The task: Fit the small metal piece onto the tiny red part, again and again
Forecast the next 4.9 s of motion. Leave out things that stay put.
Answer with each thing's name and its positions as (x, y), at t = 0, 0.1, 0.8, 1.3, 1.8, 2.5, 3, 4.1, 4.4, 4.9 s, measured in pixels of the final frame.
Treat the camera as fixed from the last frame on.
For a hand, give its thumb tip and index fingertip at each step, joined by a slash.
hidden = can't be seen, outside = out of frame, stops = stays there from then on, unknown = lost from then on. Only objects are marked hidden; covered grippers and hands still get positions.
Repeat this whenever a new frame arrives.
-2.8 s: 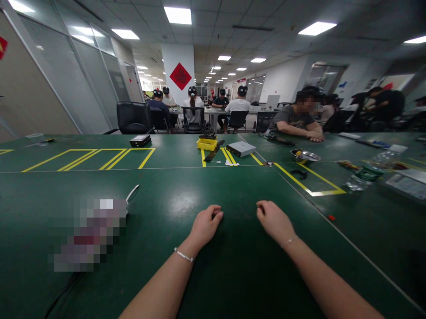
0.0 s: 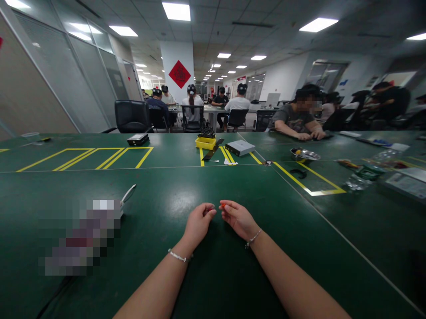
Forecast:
tiny red part: (222, 206) (222, 207) (219, 207) (217, 207) (217, 209) (215, 211) (217, 211) (322, 225) (350, 228) (350, 228)
small metal piece: (212, 208) (213, 206) (216, 210) (214, 210) (213, 210) (214, 213) (214, 213) (322, 223) (348, 225) hidden
left hand: (214, 211)/(215, 208) (212, 209)/(215, 206) (216, 214)/(220, 214) (215, 213)/(219, 214) (215, 213)/(219, 213) (215, 213)/(218, 214) (216, 211)/(221, 213) (209, 213)/(212, 204) (216, 220)/(219, 207) (216, 220)/(219, 208)
right hand: (225, 207)/(222, 203) (225, 207)/(223, 203) (219, 208)/(217, 204) (219, 208)/(215, 205) (220, 209)/(215, 207) (220, 215)/(211, 208) (216, 218)/(214, 208) (306, 211)/(310, 203) (235, 215)/(231, 201) (319, 207)/(333, 204)

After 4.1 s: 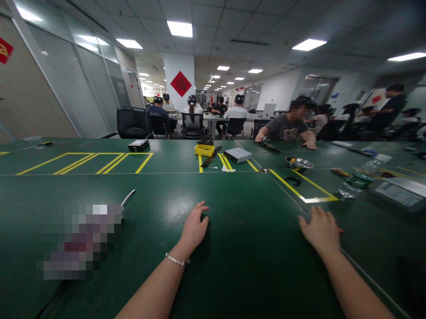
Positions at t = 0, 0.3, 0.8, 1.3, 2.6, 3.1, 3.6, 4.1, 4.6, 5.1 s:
tiny red part: (313, 229) (338, 233) (338, 233) (338, 233) (338, 233) (298, 228) (256, 222) (213, 217) (218, 220) (210, 221)
small metal piece: (313, 228) (338, 231) hidden hidden (208, 217) stops
left hand: (207, 218)/(210, 209) (213, 225)/(217, 213) (214, 226)/(216, 213) (211, 225)/(216, 217) (208, 220)/(209, 215) (204, 214)/(201, 212) (208, 216)/(208, 216) (211, 217)/(210, 214) (203, 208)/(208, 227) (211, 220)/(208, 214)
right hand: (300, 217)/(305, 210) (232, 220)/(229, 207) (313, 213)/(326, 211) (328, 223)/(333, 225) (238, 215)/(239, 206) unknown

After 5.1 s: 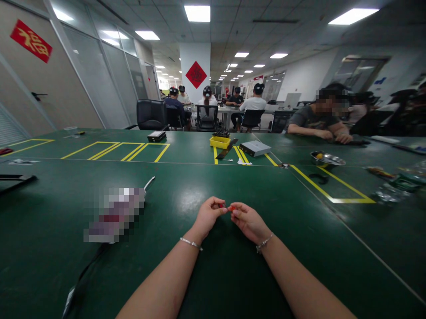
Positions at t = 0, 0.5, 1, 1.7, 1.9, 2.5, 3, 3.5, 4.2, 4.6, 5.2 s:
tiny red part: (231, 209) (231, 207) (234, 209) (229, 208) (230, 207) (230, 207) (231, 206) (230, 207) (230, 210) (259, 200) hidden
small metal piece: (224, 207) (226, 206) (226, 208) (227, 209) (226, 208) (225, 208) (226, 206) (227, 207) (226, 208) (253, 199) hidden
left hand: (227, 210)/(225, 204) (223, 201)/(226, 211) (228, 213)/(228, 207) (228, 211)/(228, 209) (226, 211)/(227, 207) (228, 211)/(227, 208) (228, 210)/(227, 205) (229, 210)/(229, 206) (226, 210)/(226, 208) (230, 213)/(227, 201) (228, 214)/(227, 204)
right hand: (233, 212)/(233, 206) (236, 205)/(232, 208) (236, 204)/(234, 205) (233, 206)/(230, 206) (235, 206)/(229, 205) (231, 208)/(228, 206) (233, 208)/(231, 205) (234, 210)/(231, 202) (228, 214)/(228, 201) (251, 203)/(251, 196) (368, 230)/(370, 227)

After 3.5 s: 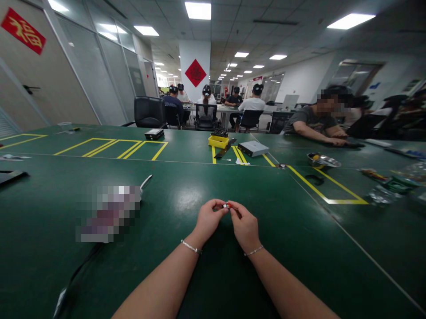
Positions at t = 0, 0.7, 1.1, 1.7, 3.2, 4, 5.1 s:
tiny red part: (228, 206) (228, 210) (257, 200) hidden hidden hidden (375, 233)
small metal piece: (225, 206) (223, 207) (251, 199) hidden hidden hidden hidden
left hand: (226, 210)/(227, 206) (224, 210)/(224, 207) (228, 212)/(225, 200) (226, 214)/(225, 204) (231, 216)/(230, 206) (226, 216)/(230, 212) (229, 219)/(227, 212)
right hand: (232, 210)/(229, 202) (226, 214)/(226, 200) (249, 203)/(249, 196) (361, 231)/(363, 227) (347, 218)/(365, 223) (362, 228)/(356, 227) (248, 208)/(245, 202)

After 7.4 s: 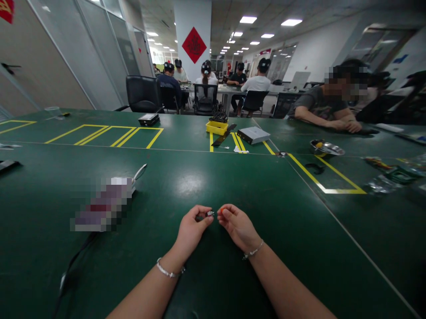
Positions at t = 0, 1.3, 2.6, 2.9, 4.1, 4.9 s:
tiny red part: (220, 213) (220, 217) (219, 223) (220, 222) hidden hidden
small metal piece: (210, 214) (215, 217) (213, 219) (214, 220) (218, 220) hidden
left hand: (213, 217)/(212, 211) (216, 221)/(216, 218) (214, 223)/(215, 219) (214, 223)/(216, 220) (220, 227)/(219, 222) (218, 224)/(221, 217)
right hand: (223, 211)/(223, 209) (222, 210)/(220, 215) (226, 215)/(217, 215) (227, 217)/(217, 216) (224, 217)/(220, 215) (373, 220)/(368, 222)

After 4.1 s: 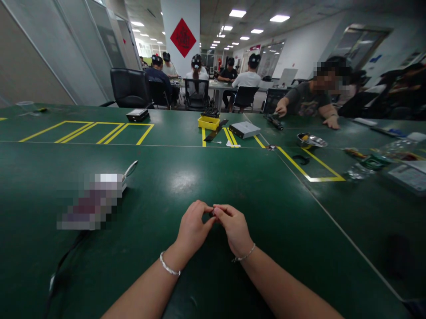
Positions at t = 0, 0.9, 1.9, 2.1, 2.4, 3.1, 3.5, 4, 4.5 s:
small metal piece: (212, 211) hidden hidden hidden hidden hidden hidden (208, 202) (205, 202)
left hand: (214, 217)/(213, 212) (212, 215)/(215, 208) (210, 216)/(213, 200) (210, 216)/(213, 202) (211, 215)/(214, 202) (212, 214)/(214, 203) (216, 218)/(215, 212) (206, 205)/(208, 201) (205, 203)/(206, 198)
right hand: (217, 207)/(214, 205) (350, 202)/(346, 204) (335, 200)/(355, 206) (335, 203)/(338, 206) (333, 204)/(330, 207) (312, 196)/(307, 200) (216, 209)/(213, 211) (303, 193)/(308, 184) unknown

